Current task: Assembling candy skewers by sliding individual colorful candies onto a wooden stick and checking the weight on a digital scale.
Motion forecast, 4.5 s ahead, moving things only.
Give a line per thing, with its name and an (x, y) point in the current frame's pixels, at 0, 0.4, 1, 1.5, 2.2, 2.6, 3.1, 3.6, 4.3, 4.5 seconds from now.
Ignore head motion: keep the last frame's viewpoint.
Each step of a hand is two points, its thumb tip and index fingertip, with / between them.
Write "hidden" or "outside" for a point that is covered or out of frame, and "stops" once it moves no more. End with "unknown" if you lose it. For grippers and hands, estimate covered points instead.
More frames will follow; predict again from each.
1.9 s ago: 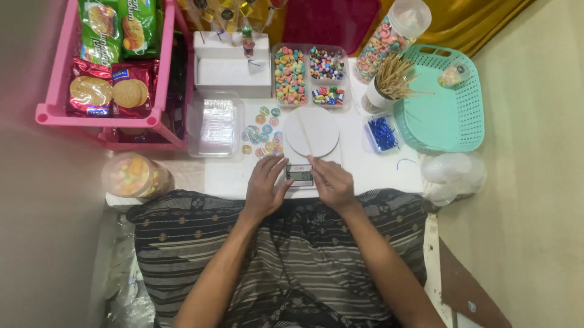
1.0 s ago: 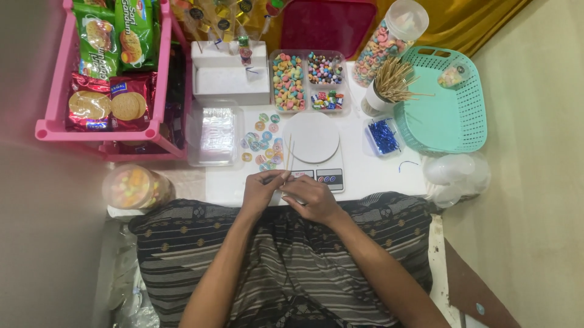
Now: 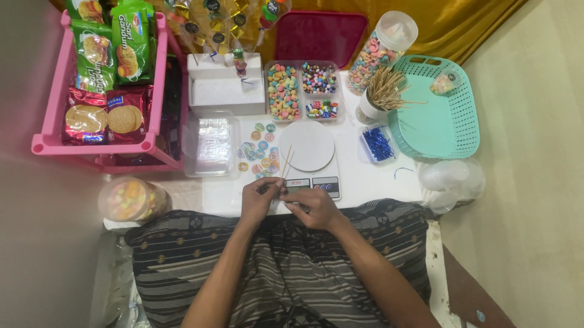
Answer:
thin wooden skewer: (286, 170) (290, 170) (291, 170) (292, 173) (290, 158) stops
left hand: (284, 184)/(284, 181) (287, 187)/(284, 183) (286, 187)/(286, 183) (284, 187)/(285, 182) (269, 176)/(282, 160) (276, 167)/(291, 157) (282, 166)/(294, 156) (290, 169)/(295, 158) stops
right hand: (287, 204)/(284, 202) (305, 174)/(303, 172) (309, 171)/(306, 165) (311, 171)/(306, 166) (304, 172)/(301, 157) (304, 173)/(300, 158) (303, 173)/(299, 159) (308, 165)/(301, 154) (311, 102)/(320, 102) (311, 105)/(318, 103)

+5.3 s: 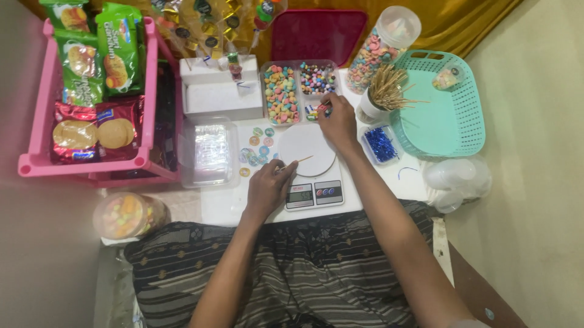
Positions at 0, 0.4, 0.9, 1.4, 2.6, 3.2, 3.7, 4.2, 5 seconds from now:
pink-red square candy: (327, 112) (324, 151) (319, 147) (317, 148) (315, 150) (315, 149) (313, 151) (312, 157) (307, 159)
left hand: (290, 174)/(299, 163) (289, 172)/(298, 160) (285, 175)/(297, 162) (288, 174)/(300, 162) (291, 172)/(297, 156) (284, 174)/(291, 166) stops
right hand: (321, 114)/(322, 105) (323, 156)/(325, 152) (319, 153)/(321, 147) (316, 154)/(318, 147) (315, 155)/(316, 151) (315, 154)/(317, 150) (314, 155)/(314, 151) (312, 160)/(313, 158) (307, 164)/(307, 162)

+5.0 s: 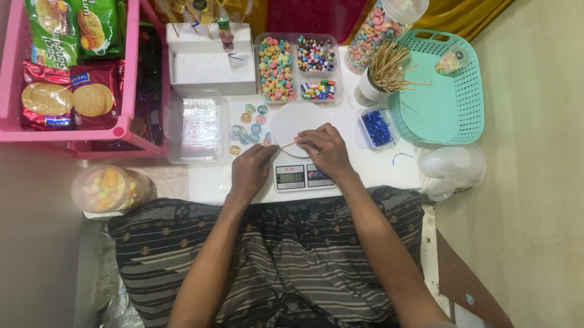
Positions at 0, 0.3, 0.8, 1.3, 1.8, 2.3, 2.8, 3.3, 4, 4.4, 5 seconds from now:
right hand: (298, 144)/(298, 142) (296, 144)/(298, 143) (301, 143)/(303, 135) (297, 144)/(297, 136) (302, 142)/(302, 131) (316, 135)/(320, 115) (310, 137)/(313, 122) (296, 140)/(295, 134) (294, 141)/(294, 135) (302, 140)/(303, 126) (299, 141)/(298, 134)

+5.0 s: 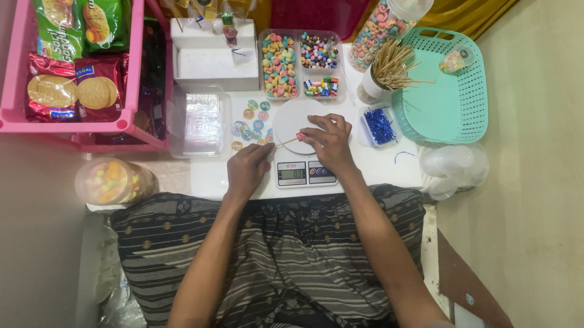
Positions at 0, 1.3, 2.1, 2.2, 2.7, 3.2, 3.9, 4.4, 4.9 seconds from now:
blue square candy: hidden hidden hidden hidden hidden (326, 85) (325, 104) (325, 122) (325, 120)
left hand: (268, 159)/(272, 145) (267, 152)/(273, 144) stops
right hand: (301, 138)/(300, 132) (325, 124)/(323, 113) (331, 91)/(326, 85) (333, 94)/(322, 86) (332, 89)/(329, 87) (329, 92)/(327, 90) (327, 109)/(328, 103) (327, 124)/(327, 119) (327, 124)/(324, 114)

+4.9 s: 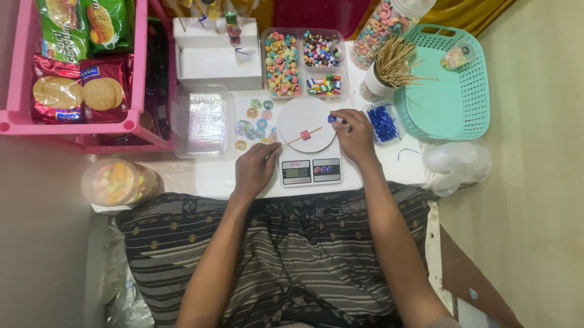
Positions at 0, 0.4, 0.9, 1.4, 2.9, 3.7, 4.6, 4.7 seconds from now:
blue square candy: (332, 118) (327, 121) (324, 122) (321, 124) (318, 127) stops
right hand: (334, 123)/(331, 113) (330, 124)/(325, 116) (322, 126)/(323, 118) (317, 129)/(320, 121) (319, 130)/(319, 123) (317, 132)/(318, 125) stops

